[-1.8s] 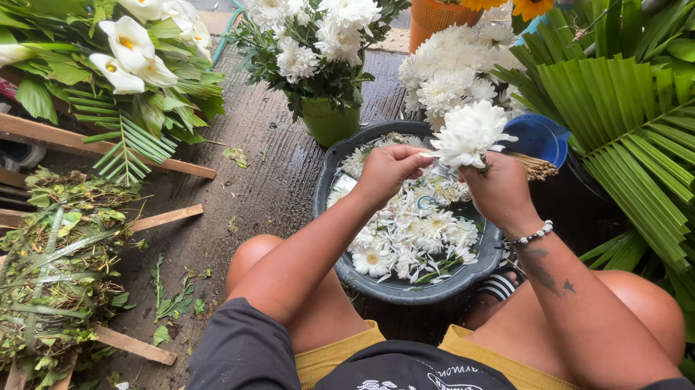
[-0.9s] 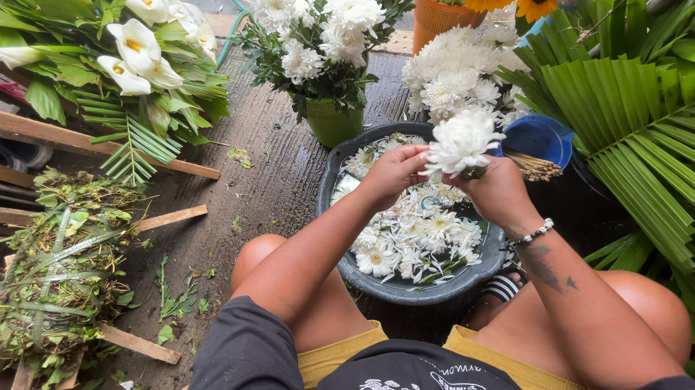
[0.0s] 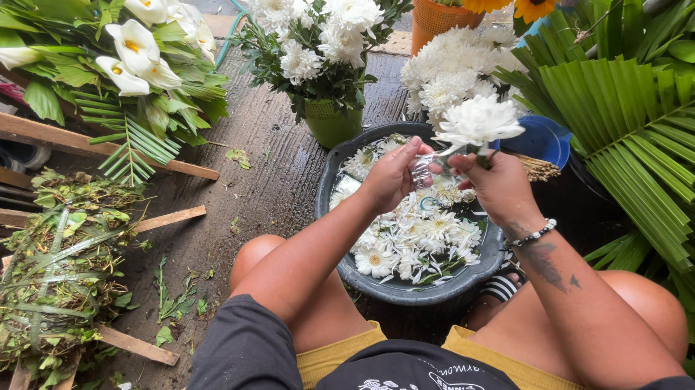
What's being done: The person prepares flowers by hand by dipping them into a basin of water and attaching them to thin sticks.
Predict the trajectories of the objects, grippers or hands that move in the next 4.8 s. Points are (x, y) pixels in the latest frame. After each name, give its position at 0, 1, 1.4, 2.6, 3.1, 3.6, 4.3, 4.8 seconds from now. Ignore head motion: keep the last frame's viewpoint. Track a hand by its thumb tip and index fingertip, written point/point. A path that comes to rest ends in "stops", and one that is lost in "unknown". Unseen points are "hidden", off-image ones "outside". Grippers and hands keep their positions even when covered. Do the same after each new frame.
large white chrysanthemum: (479, 124) (505, 121) (467, 131) (527, 108) (518, 110) (516, 107) (519, 99) (547, 124)
small clear plastic bag: (421, 170) (436, 153) (421, 179) (435, 259) hidden hidden hidden hidden
left hand: (417, 140)/(433, 154) (421, 150)/(422, 152) (416, 152)/(430, 151) (423, 251)/(427, 244) (406, 255)/(402, 253) (393, 241)/(388, 233) (401, 255)/(397, 254) (430, 198)/(441, 198)
right hand: (451, 154)/(457, 167) (465, 145)/(468, 141) (445, 160)/(451, 161) (491, 143)/(497, 142) (489, 146)/(492, 145) (494, 146)/(492, 141) (501, 148)/(495, 127) (494, 152)/(497, 138)

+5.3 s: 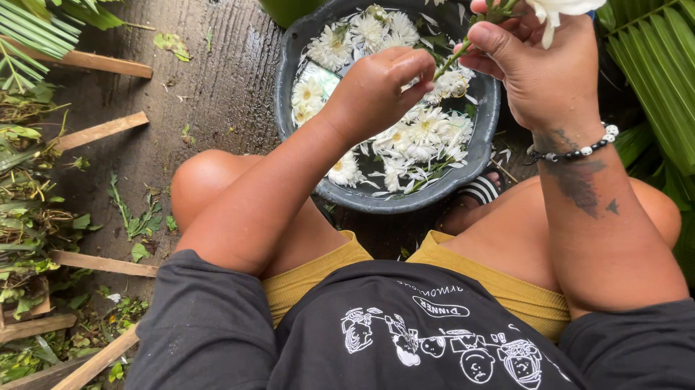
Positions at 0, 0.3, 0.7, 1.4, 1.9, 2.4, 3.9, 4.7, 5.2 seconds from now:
large white chrysanthemum: (548, 9) (501, 19) (472, 13) (463, 26) (451, 28) (423, 37) outside outside outside
small clear plastic bag: (413, 82) (408, 75) (407, 59) hidden hidden (411, 96) hidden hidden hidden
left hand: (432, 82)/(424, 80) (434, 80)/(422, 76) (439, 70)/(428, 58) (436, 83)/(422, 39) (428, 71)/(419, 73) (432, 75)/(416, 79) (392, 37)/(384, 42) (408, 36)/(405, 34) (416, 31)/(415, 28)
right hand: (471, 30)/(483, 9) (445, 51)/(459, 29) (434, 80)/(461, 67) (420, 81)/(421, 64) (420, 67)/(432, 61) (423, 59)/(425, 53) (391, 89)/(389, 85) (513, 45)/(530, 41) unknown

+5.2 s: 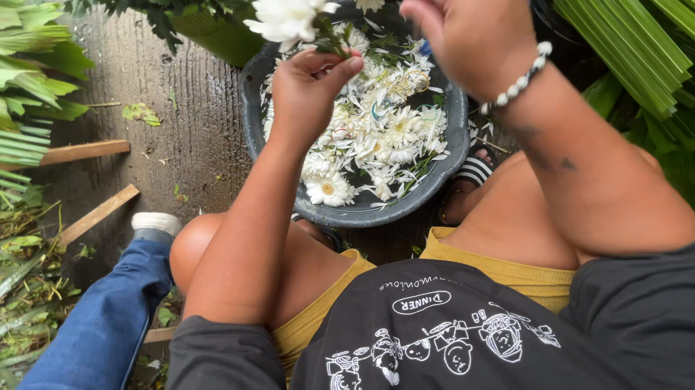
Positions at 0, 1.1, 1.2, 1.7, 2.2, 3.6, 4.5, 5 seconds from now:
large white chrysanthemum: (291, 17) (219, 26) (207, 34) (209, 40) (150, 47) (216, 42) (267, 38) (237, 31)
thin wooden stick: hidden (358, 92) (351, 86) (324, 77) (328, 58) (385, 38) (407, 143) (397, 144)
small clear plastic bag: hidden (303, 93) (301, 92) (288, 92) (275, 48) (313, 93) hidden hidden
yellow rubber band: hidden hidden hidden hidden hidden (318, 85) (350, 62) (333, 78)
left hand: (360, 62)/(360, 58) (315, 42)/(316, 48) (307, 43)/(308, 51) (305, 56)/(299, 54) (264, 31)/(260, 25) (303, 27)/(307, 35) (344, 69)/(335, 90) (326, 56)/(328, 70)

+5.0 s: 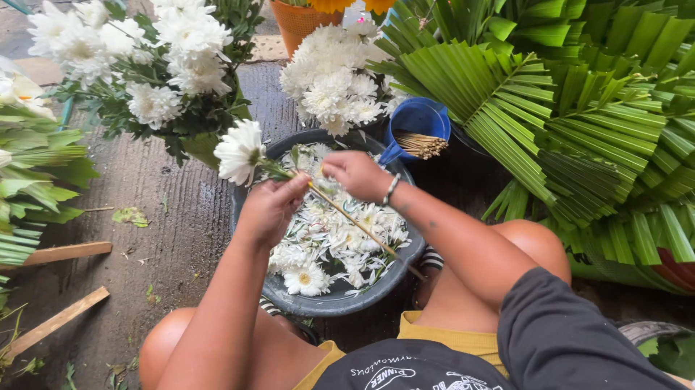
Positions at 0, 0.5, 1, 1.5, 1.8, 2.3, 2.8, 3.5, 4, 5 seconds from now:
large white chrysanthemum: (241, 152) (232, 150) (310, 140) (360, 141) (413, 197) (344, 137) (372, 130) (414, 187) (358, 154) hidden
thin wooden stick: (361, 229) (347, 196) (307, 261) (299, 224) (294, 204) (247, 209) hidden hidden (269, 225) (266, 237)
yellow rubber band: (309, 182) (294, 163) hidden hidden hidden (303, 165) (323, 160) (356, 187) (326, 183) hidden
left hand: (304, 167)/(306, 176) (286, 154)/(291, 161) (329, 190)/(327, 194) (331, 184)/(330, 191) (343, 198)/(358, 198) (298, 168)/(302, 163) (320, 171)/(330, 163) (344, 190)/(353, 191) (323, 189)/(322, 192) (336, 200)/(335, 212)
right hand: (321, 171)/(323, 181) (319, 180)/(313, 186) (325, 175)/(320, 177) (332, 175)/(335, 175) (368, 169)/(373, 156) (311, 239)/(309, 215) (347, 155)/(354, 159) (357, 164)/(367, 168) (328, 182)/(339, 179) (332, 176)/(339, 177)

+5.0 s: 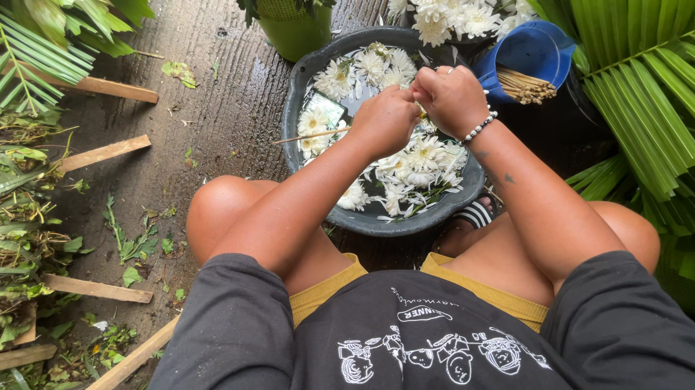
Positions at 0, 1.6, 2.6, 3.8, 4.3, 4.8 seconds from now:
small white chrysanthemum: hidden hidden hidden (400, 108) (403, 92) (396, 74)
left hand: (416, 115)/(407, 129) (418, 70)/(421, 46) (376, 17)/outside (339, 12)/(334, 18) (346, 11)/(335, 16) (347, 21)/(346, 1)
right hand: (417, 87)/(425, 91) outside (460, 22)/(474, 6) (406, 133)/(410, 98) (405, 104)/(406, 76) (357, 76)/(357, 64)

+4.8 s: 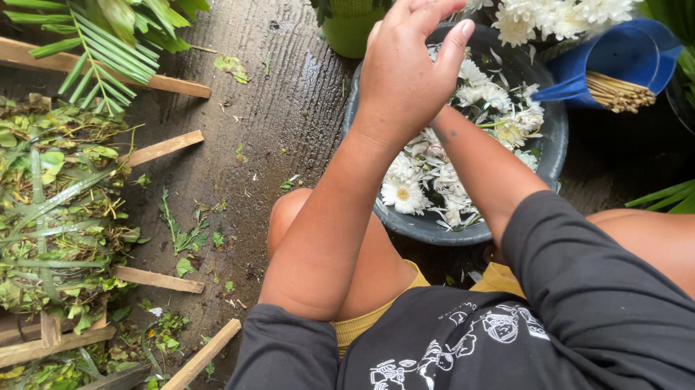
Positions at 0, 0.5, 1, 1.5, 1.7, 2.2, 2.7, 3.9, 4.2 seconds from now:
small white chrysanthemum: (473, 73) (478, 46) (471, 46) (442, 61) (460, 72) (472, 40) (534, 29) (469, 16) (463, 70)
left hand: (465, 27)/(463, 3) (486, 68)/outside (491, 67)/(469, 39) (428, 58)/(431, 64) (439, 64)/(441, 76) (447, 137)/(454, 106) (444, 127)/(455, 90) (448, 122)/(456, 88) (445, 120)/(447, 94)
right hand: (427, 74)/(425, 61) (507, 55)/(491, 47) (524, 104)/(516, 76) (488, 101)/(489, 94) (509, 90)/(509, 97) (515, 87)/(507, 100) (524, 83)/(510, 96) (519, 90)/(509, 83) (507, 107)/(504, 116)

